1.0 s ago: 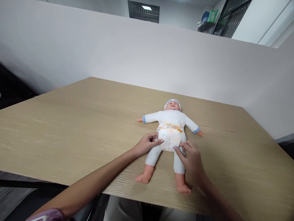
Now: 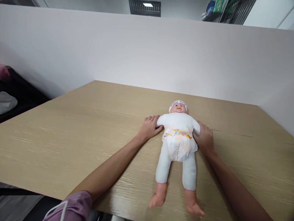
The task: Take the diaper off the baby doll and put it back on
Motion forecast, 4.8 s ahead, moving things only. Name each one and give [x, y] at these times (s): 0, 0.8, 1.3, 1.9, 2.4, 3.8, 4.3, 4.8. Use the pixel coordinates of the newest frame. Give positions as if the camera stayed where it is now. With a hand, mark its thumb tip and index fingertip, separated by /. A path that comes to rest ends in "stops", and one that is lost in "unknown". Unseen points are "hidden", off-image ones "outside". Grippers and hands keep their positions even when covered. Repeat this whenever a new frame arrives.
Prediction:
baby doll in white clothes: [178, 133] outside outside outside outside outside outside outside
white diaper with orange print: [178, 145] outside outside outside outside hidden hidden outside
left hand: [162, 126]/[160, 118] outside outside outside outside outside outside outside
right hand: [194, 130]/[197, 122] [221, 209]/[212, 184] outside outside outside unknown

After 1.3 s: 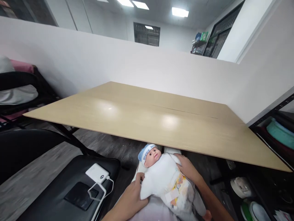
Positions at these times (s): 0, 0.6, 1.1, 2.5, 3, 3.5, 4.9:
baby doll in white clothes: [169, 181] [172, 181] [174, 180] [170, 176] [168, 178] [168, 180] [181, 151]
white diaper with orange print: [179, 193] [182, 193] [184, 191] hidden hidden [179, 167] [179, 167]
left hand: [142, 198]/[146, 183] [175, 187]/[176, 178] [178, 193]/[177, 192] [201, 196]/[200, 180] [197, 201]/[198, 187] [195, 210]/[199, 195] [162, 140]/[163, 129]
right hand: [177, 164]/[172, 156] [183, 174]/[179, 174] [184, 167]/[181, 163] unknown

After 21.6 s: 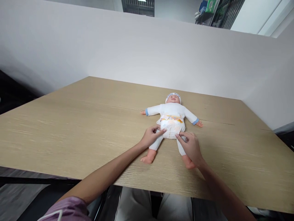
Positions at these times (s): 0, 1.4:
left hand: [167, 130]/[164, 133] [159, 116]/[155, 115]
right hand: [177, 134]/[177, 137] [184, 121]/[185, 118]

